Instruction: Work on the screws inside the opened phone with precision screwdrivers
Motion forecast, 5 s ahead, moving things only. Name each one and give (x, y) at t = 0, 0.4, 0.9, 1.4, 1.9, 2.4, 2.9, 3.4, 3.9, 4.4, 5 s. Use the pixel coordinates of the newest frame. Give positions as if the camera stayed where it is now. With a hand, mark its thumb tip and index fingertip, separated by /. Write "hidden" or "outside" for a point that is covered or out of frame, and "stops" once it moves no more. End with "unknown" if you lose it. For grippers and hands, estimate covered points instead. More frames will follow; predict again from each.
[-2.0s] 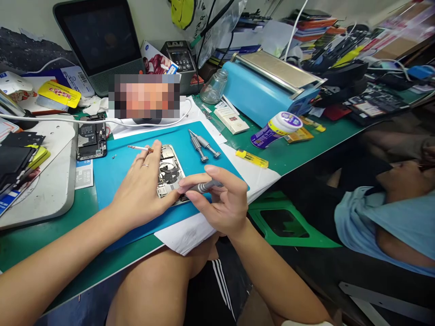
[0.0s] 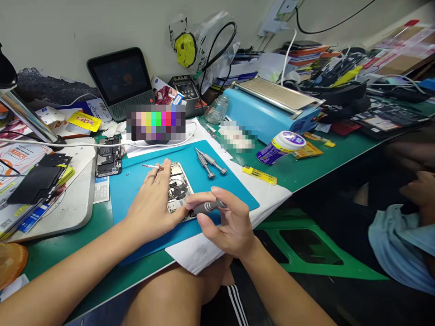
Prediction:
grey precision screwdriver: (207, 207) (211, 206) (221, 195) (217, 198) (214, 197) (216, 197) (221, 193) (244, 189) (205, 211) (201, 212) (206, 211)
left hand: (188, 204)/(171, 162) (189, 205)/(171, 161) (191, 205)/(170, 161) (190, 205)/(170, 161) (191, 205)/(171, 161) (192, 205)/(170, 161) (189, 204)/(170, 162) (186, 205)/(172, 160) (187, 205)/(171, 161) (187, 202)/(169, 160) (181, 194)/(168, 160)
right hand: (197, 214)/(213, 192) (198, 212)/(219, 187) (207, 201)/(230, 174) (203, 206)/(219, 178) (200, 206)/(219, 177) (204, 204)/(221, 176) (207, 198)/(226, 173) (228, 189)/(249, 164) (196, 213)/(186, 196) (194, 215)/(187, 207) (199, 216)/(194, 211)

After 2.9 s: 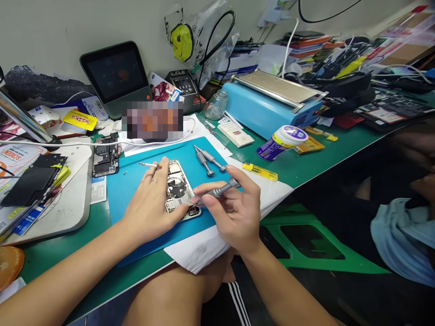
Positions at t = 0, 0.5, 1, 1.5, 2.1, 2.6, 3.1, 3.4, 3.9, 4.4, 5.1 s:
grey precision screwdriver: (219, 191) (243, 186) (204, 210) (200, 210) (205, 209) (214, 212) (221, 174) (214, 174) (219, 176) (204, 192) (200, 194)
small black phone component: hidden hidden hidden hidden hidden (194, 211) (201, 177) (197, 175) (200, 176) (200, 171) (200, 171)
left hand: (187, 203)/(167, 160) (184, 204)/(169, 158) (185, 204)/(168, 159) (185, 201)/(166, 158) (179, 193)/(165, 158) (174, 188)/(163, 156) (175, 187)/(162, 155) (175, 188)/(163, 155) (178, 195)/(165, 156) (178, 200)/(172, 155) (174, 195)/(171, 156)
right hand: (206, 197)/(224, 171) (226, 187)/(248, 160) (194, 212)/(184, 195) (193, 214)/(185, 206) (197, 214)/(192, 210) (206, 209)/(196, 211) (207, 177)/(201, 173) (204, 174)/(198, 171) (211, 177)/(205, 174) (195, 200)/(201, 199) (195, 207)/(207, 201)

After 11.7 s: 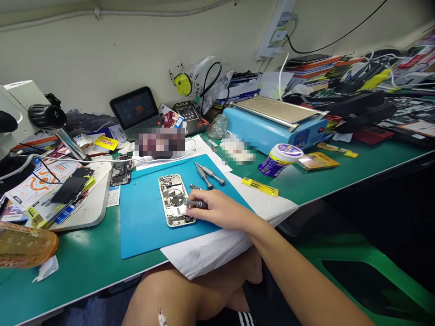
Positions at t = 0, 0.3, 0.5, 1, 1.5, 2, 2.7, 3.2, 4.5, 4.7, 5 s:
grey precision screwdriver: (196, 205) (196, 205) (197, 205) (201, 201) (203, 202) (205, 199) stops
lit cigarette: hidden (137, 225) (138, 183) (162, 167) (165, 170) stops
right hand: (185, 211)/(193, 210) (186, 213)/(192, 210) (186, 213)/(192, 210) (191, 208)/(198, 207) (192, 206)/(199, 208) (194, 203)/(198, 202) stops

